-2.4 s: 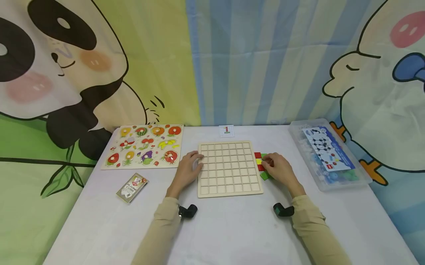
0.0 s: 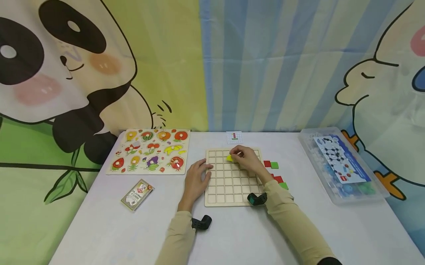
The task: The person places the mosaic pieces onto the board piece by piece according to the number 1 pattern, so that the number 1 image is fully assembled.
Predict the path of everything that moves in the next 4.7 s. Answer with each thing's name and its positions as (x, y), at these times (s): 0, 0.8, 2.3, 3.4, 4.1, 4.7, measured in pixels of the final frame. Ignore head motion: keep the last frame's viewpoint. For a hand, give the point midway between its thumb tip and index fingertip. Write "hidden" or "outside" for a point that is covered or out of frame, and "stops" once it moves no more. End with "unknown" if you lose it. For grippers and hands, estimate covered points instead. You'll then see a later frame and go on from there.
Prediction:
red square tile: (267, 163) (267, 163) hidden (270, 162) (264, 158) (251, 158)
right hand: (230, 155) (225, 159) (258, 158) (269, 163) (262, 159) (249, 159)

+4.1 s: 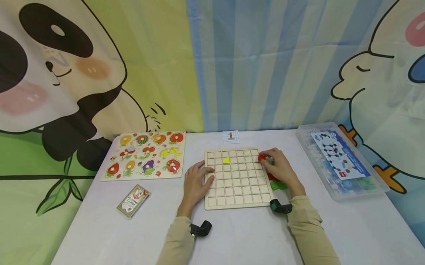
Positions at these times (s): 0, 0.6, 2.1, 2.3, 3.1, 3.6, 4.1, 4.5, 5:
red square tile: (262, 158) (248, 158) (233, 160) stops
right hand: (259, 158) (247, 159) (231, 160) (231, 160) (244, 159) (260, 165) (270, 174) stops

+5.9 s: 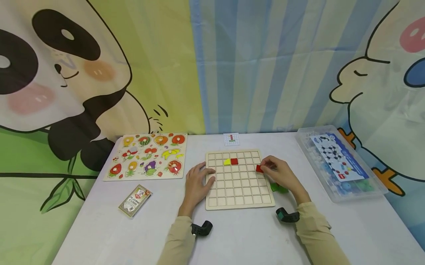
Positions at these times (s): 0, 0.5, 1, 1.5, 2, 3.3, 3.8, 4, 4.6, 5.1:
red square tile: (260, 169) (249, 166) (241, 165) (235, 168) stops
right hand: (260, 167) (250, 165) (242, 163) (236, 164) (235, 166) (244, 167) (258, 170) (264, 172) (277, 179) (279, 181)

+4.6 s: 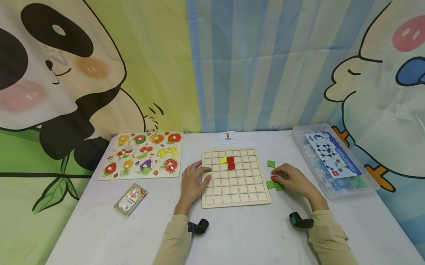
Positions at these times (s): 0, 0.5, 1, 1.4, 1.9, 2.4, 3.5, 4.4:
red square tile: (274, 179) (275, 178) (275, 176) (266, 173) (255, 172) (243, 170) (232, 172) (233, 173)
right hand: (273, 177) (274, 178) (273, 176) (266, 175) (255, 171) (243, 170) (233, 171) (235, 171)

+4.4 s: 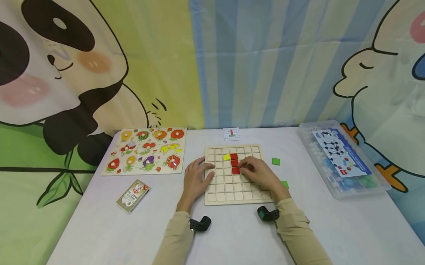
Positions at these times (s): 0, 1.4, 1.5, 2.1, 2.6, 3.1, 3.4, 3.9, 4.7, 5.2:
green square tile: (276, 161) (276, 161) (275, 161) (276, 160) (273, 158) (263, 159) (258, 161) (251, 163) (242, 168) (234, 174)
right hand: (239, 169) (274, 160) (274, 160) (273, 162) (269, 159) (261, 161) (255, 162) (249, 164) (239, 169) (231, 176)

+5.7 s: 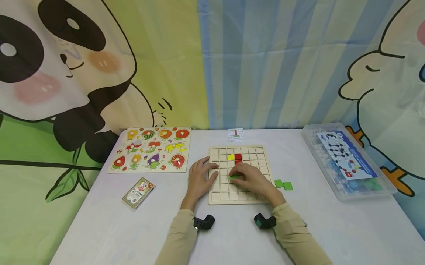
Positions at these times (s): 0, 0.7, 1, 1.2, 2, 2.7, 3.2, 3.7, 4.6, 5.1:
green square tile: (279, 183) (279, 183) (279, 183) (279, 183) (279, 183) (279, 183) (277, 178) (277, 165) (272, 163) (262, 167)
right hand: (229, 180) (228, 181) (228, 182) (228, 182) (254, 167) (278, 174) (279, 179) (278, 166) (273, 165) (263, 168)

